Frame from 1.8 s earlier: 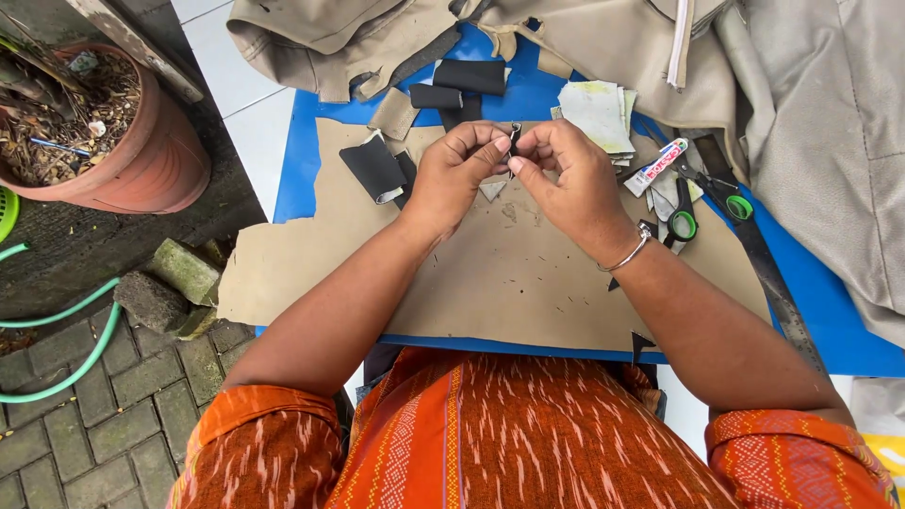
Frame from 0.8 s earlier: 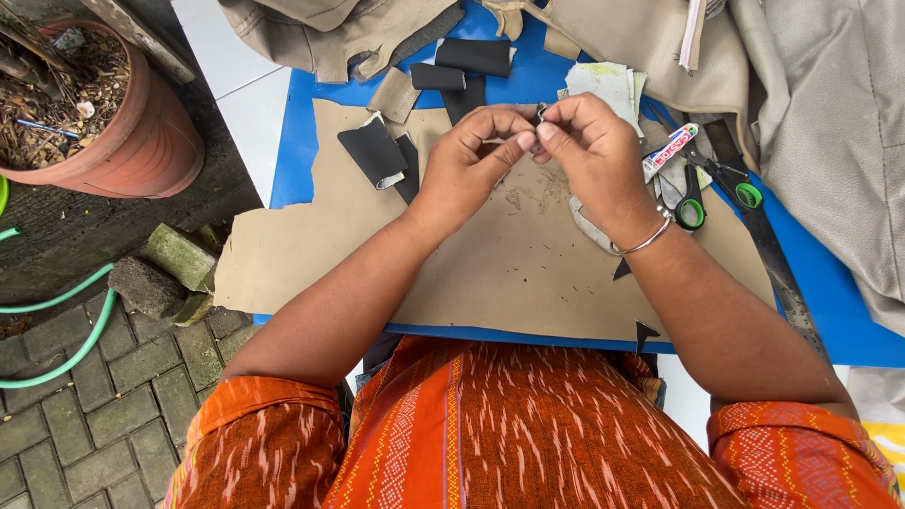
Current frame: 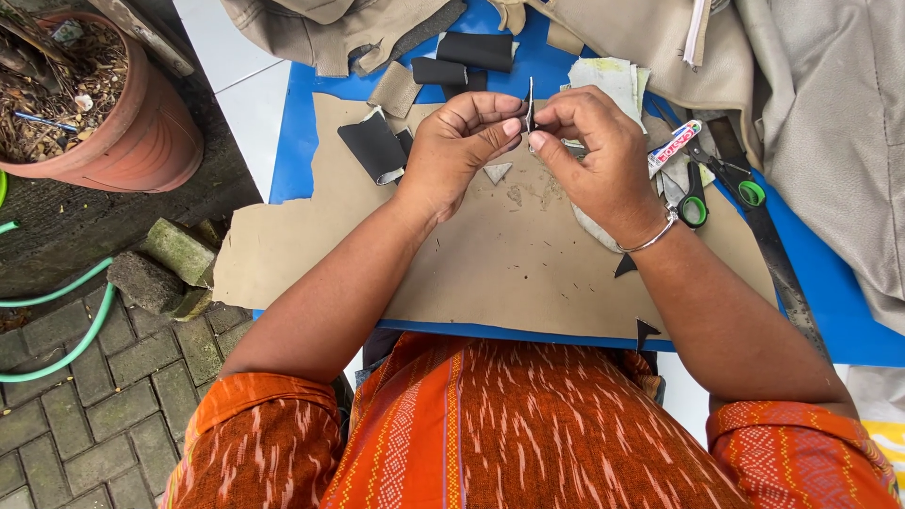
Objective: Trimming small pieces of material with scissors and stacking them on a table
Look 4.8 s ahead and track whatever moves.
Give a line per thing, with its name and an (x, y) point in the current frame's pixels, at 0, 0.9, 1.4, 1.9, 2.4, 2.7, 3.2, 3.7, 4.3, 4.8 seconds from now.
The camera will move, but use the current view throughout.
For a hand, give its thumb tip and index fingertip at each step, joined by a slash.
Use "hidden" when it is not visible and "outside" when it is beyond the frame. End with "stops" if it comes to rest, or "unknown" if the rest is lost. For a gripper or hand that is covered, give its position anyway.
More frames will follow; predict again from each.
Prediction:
black leather piece with white and yellow backing: (530, 109) (534, 90) (531, 123) (608, 86) (609, 74) (609, 74) (609, 74) hidden hidden hidden
black leather piece with checked backing: (440, 72) (440, 72) (440, 72) (442, 69) (433, 85) (501, 99) (541, 135) (595, 92) (613, 85) (613, 85)
black leather piece with white backing: (470, 85) (470, 85) (470, 85) (470, 85) (470, 85) (470, 85) (470, 85) (470, 96) (524, 117) (522, 118)
left hand: (514, 129)/(515, 104) (492, 102)/(492, 102) (495, 108)/(493, 110) (441, 107)/(432, 81) (444, 88)/(447, 65) (480, 108)/(470, 111) (517, 148)/(520, 109) (477, 137)/(475, 108) (512, 125)/(514, 121) (487, 118)/(487, 112)
right hand: (536, 134)/(542, 120) (568, 114)/(569, 110) (542, 135)/(538, 119) (642, 84)/(629, 83) (598, 95)/(597, 88) (559, 115)/(555, 79) (566, 106)/(562, 104) (614, 87)/(622, 66) (520, 137)/(531, 138) (535, 139)/(538, 145)

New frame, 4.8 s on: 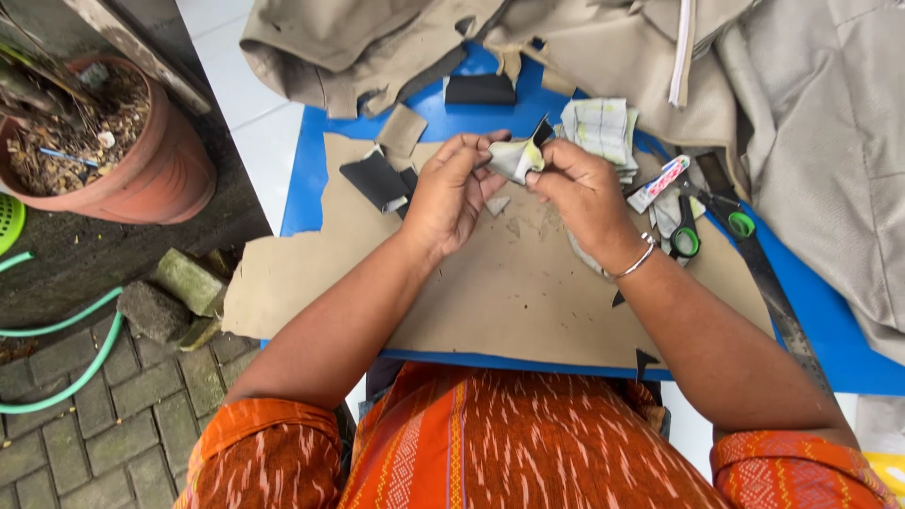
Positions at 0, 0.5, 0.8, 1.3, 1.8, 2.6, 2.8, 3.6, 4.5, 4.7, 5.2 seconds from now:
black leather piece with white backing: (519, 156) (509, 160) (526, 176) (596, 120) (597, 111) (597, 111) (597, 111) (597, 111) hidden hidden hidden
black leather piece with pale grey backing: (479, 89) (479, 89) (479, 89) (489, 87) (493, 85) (507, 135) (515, 120) (515, 128) (592, 126) (591, 115) (591, 115)
tan leather piece: (447, 197) (447, 197) (447, 197) (447, 197) (447, 197) (447, 197) (447, 197) (447, 197) (447, 197) (451, 187) (488, 177)
left hand: (487, 154)/(487, 149) (470, 138)/(478, 137) (490, 146)/(492, 146) (487, 131)/(487, 108) (490, 120)/(492, 94) (467, 109)/(507, 124) (519, 172)/(518, 136) (521, 163)/(525, 147) (443, 164)/(429, 136) (465, 225)/(459, 166) (486, 165)/(478, 156)
right hand: (533, 173)/(535, 178) (547, 181)/(537, 125) (547, 165)/(562, 140) (610, 129)/(630, 94) (588, 125)/(586, 111) (553, 154)/(541, 146) (543, 159)/(538, 156) (547, 155)/(540, 171) (620, 110)/(642, 70) (597, 127)/(606, 108) (537, 169)/(537, 152)

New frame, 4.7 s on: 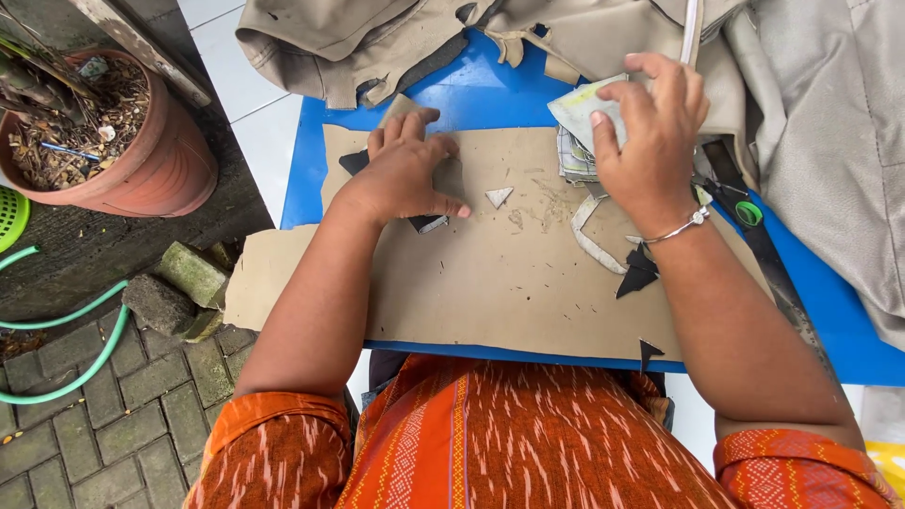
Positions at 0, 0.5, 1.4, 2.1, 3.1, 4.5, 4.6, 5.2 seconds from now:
tan leather piece: (450, 181) (488, 170) (528, 168) (541, 134) (549, 142) (617, 117) stops
tan leather piece: (400, 109) (400, 109) (400, 109) (400, 109) (400, 109) (514, 150) (522, 157) (524, 146)
left hand: (465, 219)/(458, 160) (486, 158)/(477, 149) (503, 137)/(509, 146) (522, 146)/(526, 156) (533, 169)/(546, 151) (493, 133)/(497, 136) (501, 138)/(504, 143) (514, 147)/(514, 143)
right hand: (598, 118)/(607, 98) (537, 162)/(537, 145) (541, 150)/(549, 144) (579, 134)/(571, 137) (594, 121)/(572, 129) (544, 154)/(556, 121) (547, 155)/(553, 125) (518, 173)/(535, 146)

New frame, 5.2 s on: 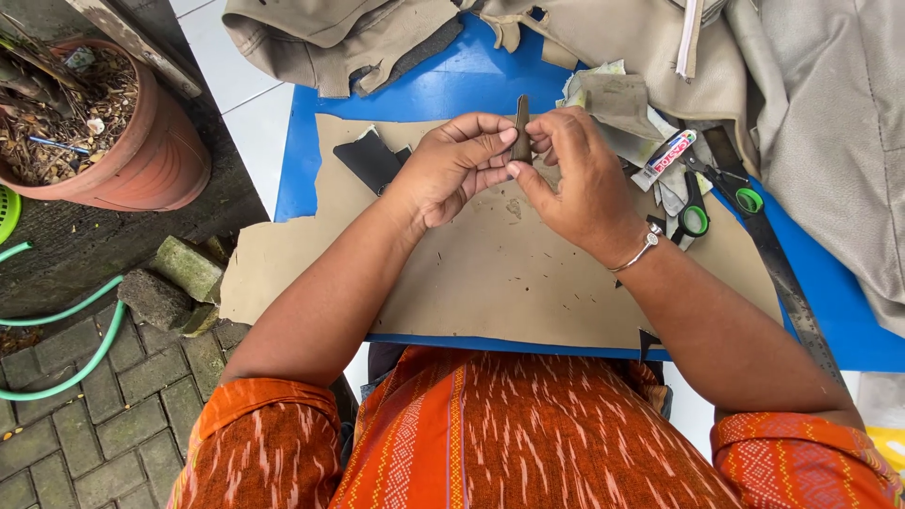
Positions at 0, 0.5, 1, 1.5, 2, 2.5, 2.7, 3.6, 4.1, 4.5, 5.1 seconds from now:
tan leather piece: (522, 130) (513, 124) (518, 126) (519, 118) (520, 119) (529, 140) (537, 129) (643, 77) (661, 78) (633, 93) (611, 102)
large black leather piece with checked backing: (366, 161) (366, 161) (366, 161) (366, 161) (366, 161) (366, 161) (366, 161) (379, 185) (384, 194) (411, 175) (472, 115)
black leather piece with yellow-edged white backing: (403, 157) (403, 157) (403, 157) (403, 157) (403, 157) (403, 157) (403, 157) (403, 157) (403, 157) (441, 186) (422, 123)
left hand: (511, 132)/(511, 129) (506, 129)/(510, 129) (516, 135)/(520, 134) (526, 133)/(522, 121) (525, 137)/(527, 135) (520, 148)/(527, 149) (502, 132)/(506, 132) (415, 183)/(404, 139) (402, 168)/(402, 161) (420, 142)/(418, 143) (439, 87)/(431, 88)
right hand: (515, 159)/(533, 131) (528, 147)/(531, 143) (525, 151)/(537, 143) (534, 145)/(542, 134) (537, 147)/(542, 136) (539, 146)/(543, 147) (570, 135)/(570, 133) (720, 47)/(704, 38) (649, 77)/(658, 45) (665, 92)/(656, 65) (656, 108)/(607, 86)

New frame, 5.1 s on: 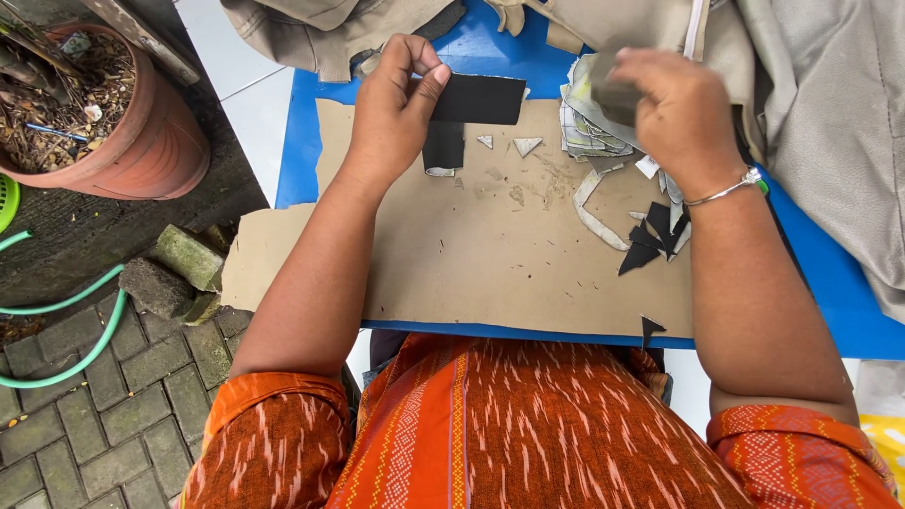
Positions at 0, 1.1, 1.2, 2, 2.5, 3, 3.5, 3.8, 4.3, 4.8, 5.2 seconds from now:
large black leather piece with checked backing: (475, 99) (543, 123) (546, 110) (537, 104) (523, 58) (534, 130) (608, 86) (620, 74) stops
black leather piece with yellow-edged white backing: (444, 146) (444, 146) (444, 146) (444, 146) (447, 141) (449, 138) (451, 134) (462, 121) (526, 131) (536, 105) (543, 98)
left hand: (442, 71)/(433, 71) (501, 104)/(503, 109) (502, 103)/(506, 106) (511, 120)/(520, 110) (447, 65)/(457, 72) (480, 83)/(478, 98) (467, 175)/(445, 120) (466, 156)/(465, 107) (544, 179)/(534, 132) (502, 112)/(500, 115) (478, 85)/(478, 92)
right hand: (662, 94)/(612, 71) (562, 111)/(566, 96) (551, 123)/(562, 113) (545, 130)/(545, 130) (549, 142)/(546, 139) (563, 127)/(553, 114) (640, 92)/(638, 78) (593, 92)/(591, 87) (559, 116)/(550, 114) (578, 105)/(569, 105) (626, 65)/(601, 75)

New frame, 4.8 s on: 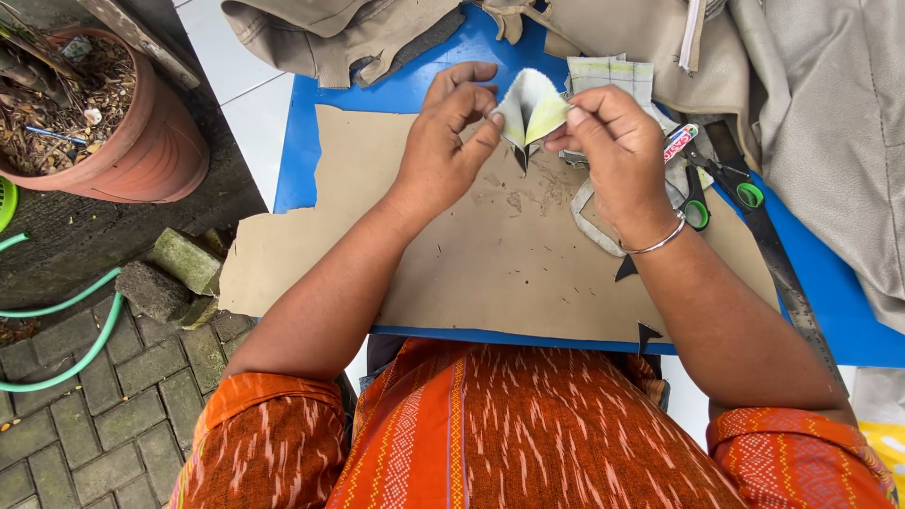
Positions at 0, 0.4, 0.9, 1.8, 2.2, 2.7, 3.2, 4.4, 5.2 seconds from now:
black leather piece with yellow-edged white backing: (530, 113) (538, 106) (505, 123) (499, 153) (507, 143) (501, 147) (500, 184) (488, 173) (499, 177)
left hand: (497, 119)/(495, 122) (474, 93)/(473, 100) (490, 127)/(475, 84) (481, 178)/(480, 147) (513, 202)/(507, 171) (527, 224)/(505, 157) (501, 192)/(482, 138) (523, 258)/(497, 191) (515, 247)/(493, 181)
right hand: (572, 112)/(564, 112) (619, 73)/(595, 83) (535, 142)/(536, 94) (517, 182)/(517, 178) (524, 163)/(518, 125) (522, 151)/(520, 130) (513, 165)/(506, 154) (507, 188)/(498, 169) (518, 197)/(517, 175)

